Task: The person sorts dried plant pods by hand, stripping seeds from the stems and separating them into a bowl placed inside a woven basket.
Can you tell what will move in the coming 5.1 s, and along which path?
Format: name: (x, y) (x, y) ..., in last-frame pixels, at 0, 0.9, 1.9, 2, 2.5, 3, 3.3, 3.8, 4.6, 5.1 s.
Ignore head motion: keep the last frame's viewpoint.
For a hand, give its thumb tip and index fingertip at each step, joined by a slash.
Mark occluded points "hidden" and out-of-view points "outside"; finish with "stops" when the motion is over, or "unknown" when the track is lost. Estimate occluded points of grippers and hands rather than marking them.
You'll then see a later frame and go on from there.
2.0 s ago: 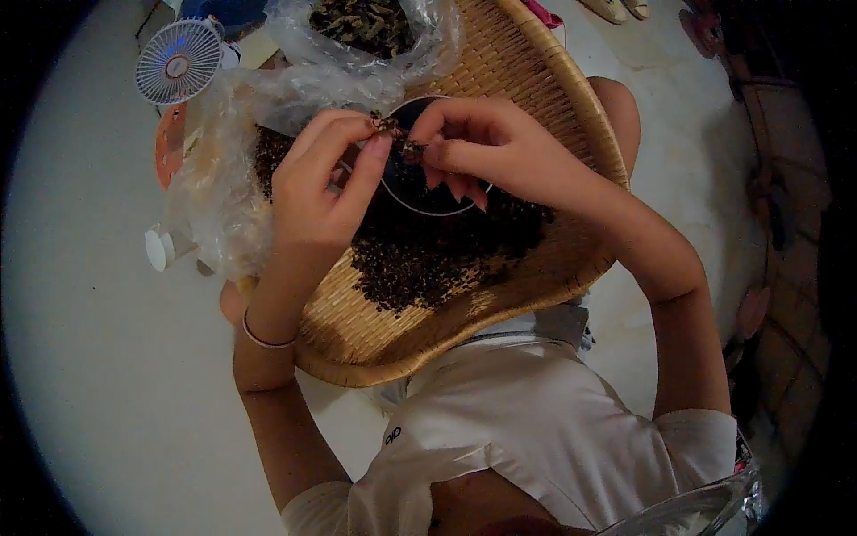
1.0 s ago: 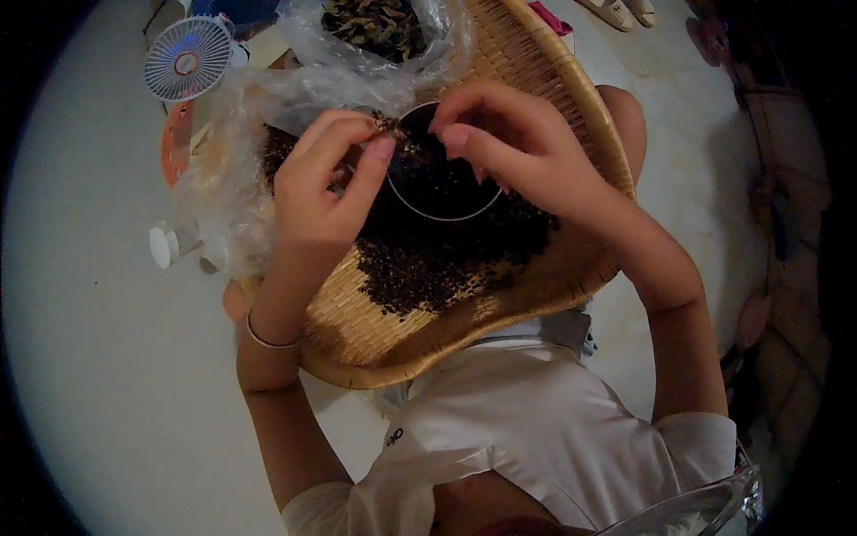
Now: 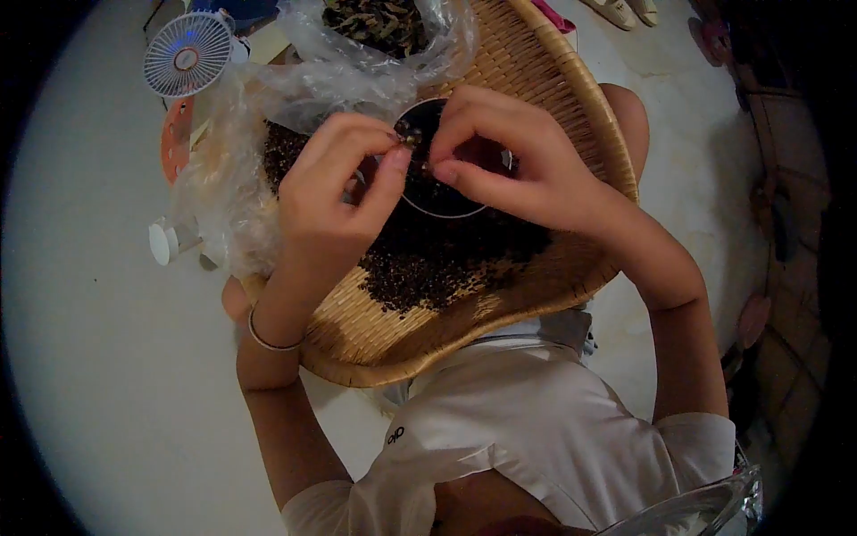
dried seed sprig: (412, 146) (415, 155) (418, 160) (419, 161) (428, 164) (427, 158) (424, 156) (430, 148) (430, 151) (413, 172)
left hand: (395, 152)/(391, 149) (399, 159)/(393, 155) (404, 167)/(398, 163) (403, 166)/(398, 160) (407, 182)/(414, 142) (402, 169)/(413, 140) (397, 160)/(413, 144) (400, 151)/(416, 140) (406, 162)/(415, 139) (396, 154)/(413, 145)
right hand: (444, 175)/(442, 161) (451, 184)/(436, 168) (453, 199)/(438, 178) (451, 197)/(437, 177) (452, 179)/(434, 154) (454, 176)/(432, 143) (456, 166)/(433, 127) (445, 162)/(420, 127) (450, 174)/(420, 126) (451, 189)/(414, 133)

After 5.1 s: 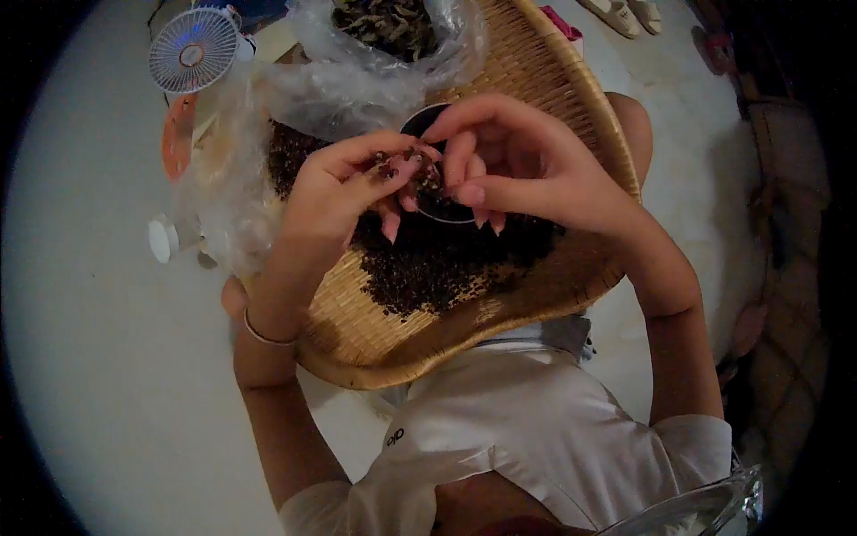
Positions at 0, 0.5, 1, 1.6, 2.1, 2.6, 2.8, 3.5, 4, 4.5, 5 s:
dried seed sprig: (426, 177) (428, 169) (426, 159) (428, 159) (422, 161) (419, 165) (423, 163) (426, 188) (430, 186) stops
right hand: (464, 196)/(428, 138) (467, 178)/(434, 132) (457, 178)/(448, 152) (453, 178)/(454, 156) (459, 184)/(455, 157) (460, 184)/(460, 159) (477, 156)/(479, 150) (468, 200)/(460, 175) (471, 193)/(459, 175) (474, 181)/(459, 166) (473, 182)/(456, 167)

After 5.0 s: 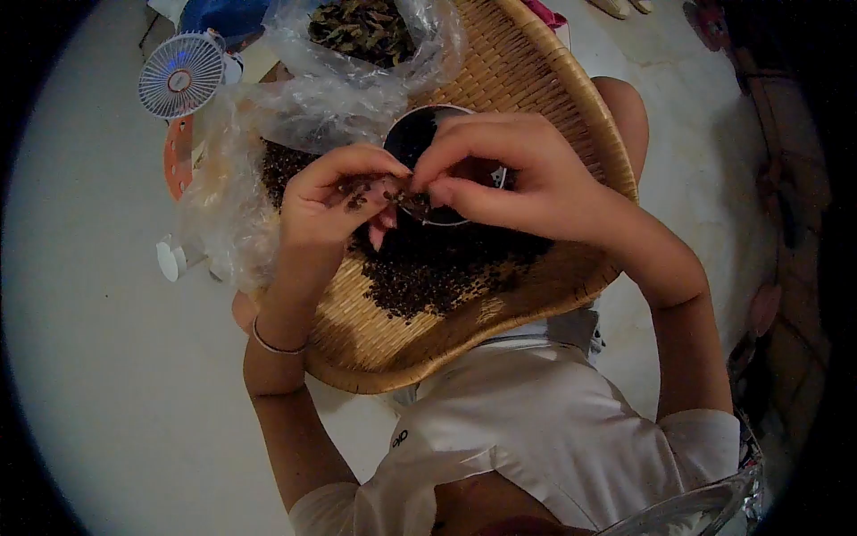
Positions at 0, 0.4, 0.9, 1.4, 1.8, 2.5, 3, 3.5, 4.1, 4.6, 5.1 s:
dried seed sprig: (407, 201) (405, 201) (368, 227) (408, 173) (386, 170) (371, 165) (382, 186) (253, 189) hidden hidden hidden
left hand: (386, 184)/(395, 165) (387, 187)/(395, 169) (375, 203)/(381, 200) (396, 187)/(389, 161) (384, 187)/(385, 178) (350, 167)/(376, 182) (395, 205)/(390, 178) (264, 200)/(248, 186) (423, 205)/(424, 185) (446, 181)/(442, 168) (425, 185)/(433, 190)
right hand: (443, 199)/(428, 183) (443, 202)/(428, 186) (448, 196)/(421, 196) (442, 177)/(427, 173) (440, 147)/(436, 186) (439, 189)/(419, 153) (454, 137)/(425, 113) (514, 169)/(496, 146) (529, 306)/(525, 287) (534, 309)/(543, 300) (523, 259)/(522, 251)

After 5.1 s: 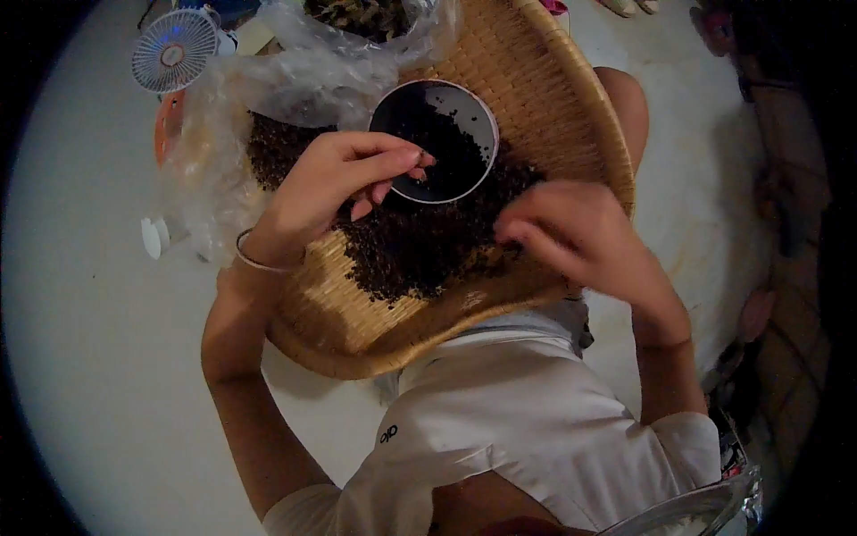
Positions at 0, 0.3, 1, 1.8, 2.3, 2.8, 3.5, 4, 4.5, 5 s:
left hand: (410, 152)/(419, 161) (397, 144)/(411, 159) (285, 148)/(285, 125) (396, 150)/(387, 144) (407, 156)/(404, 144) (418, 178)/(422, 167) (411, 166)/(407, 153) (398, 159)/(397, 151) (383, 142)/(395, 135) (257, 152)/(269, 137)
right hand: (513, 233)/(512, 225) (470, 147)/(462, 157) (498, 306)/(507, 285) (501, 288)/(500, 270) (500, 285)/(498, 269) (498, 282)/(498, 265) (503, 279)/(499, 262) (469, 149)/(419, 131) (463, 153)/(415, 130) (359, 104)/(339, 109)

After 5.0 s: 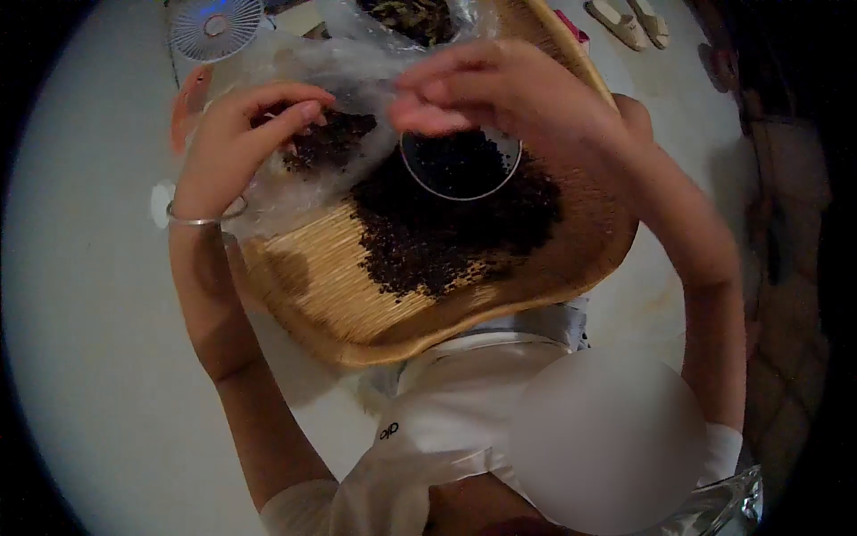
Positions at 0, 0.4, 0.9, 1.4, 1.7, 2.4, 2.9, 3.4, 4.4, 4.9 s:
round metal bowl of dark seeds: (461, 142) (461, 142) (461, 142) (461, 142) (452, 163) (453, 157) (453, 137) (447, 141) stops
left hand: (316, 114)/(325, 105) (274, 149)/(278, 128) (356, 204)/(368, 182) (426, 212)/(440, 190) (415, 240)/(419, 225) (422, 237)/(428, 218) (432, 205)/(432, 194) (425, 166)/(423, 152) (442, 155)/(439, 159) (396, 159)/(398, 177)
right hand: (426, 86)/(401, 90) (290, 109)/(276, 103) (545, 260)/(547, 247) (536, 290)/(539, 277) (543, 296)/(539, 281) (542, 293)/(543, 279) (542, 291)/(541, 277) (545, 291)/(537, 272) (545, 288)/(536, 267) (539, 291)/(529, 270)

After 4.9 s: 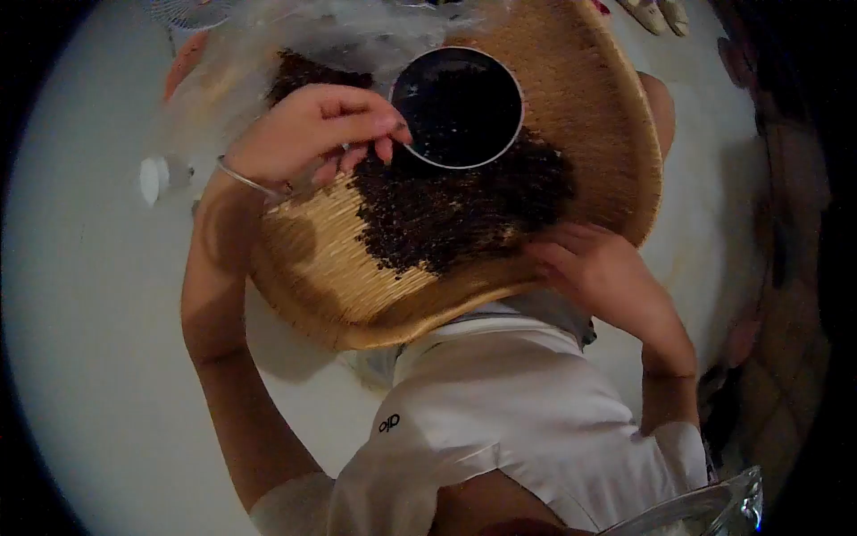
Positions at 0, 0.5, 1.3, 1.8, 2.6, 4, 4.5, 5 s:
dried seed sprig: hidden hidden (335, 183) (448, 122) (449, 69) (455, 88) (454, 100) (444, 108)
left hand: (392, 119)/(395, 141) (269, 92)/(260, 91) (270, 144)/(262, 115) (370, 114)/(387, 100) (423, 98)/(418, 60) (425, 100)/(429, 92) (431, 112)/(439, 99) (430, 121)/(445, 102)
right hand: (551, 275)/(542, 252) (469, 263)/(461, 249) (365, 189)/(356, 183) (445, 131)/(439, 133) (468, 77)/(473, 75) (456, 94)/(467, 111) (459, 115)/(470, 118) (469, 124)/(470, 122)

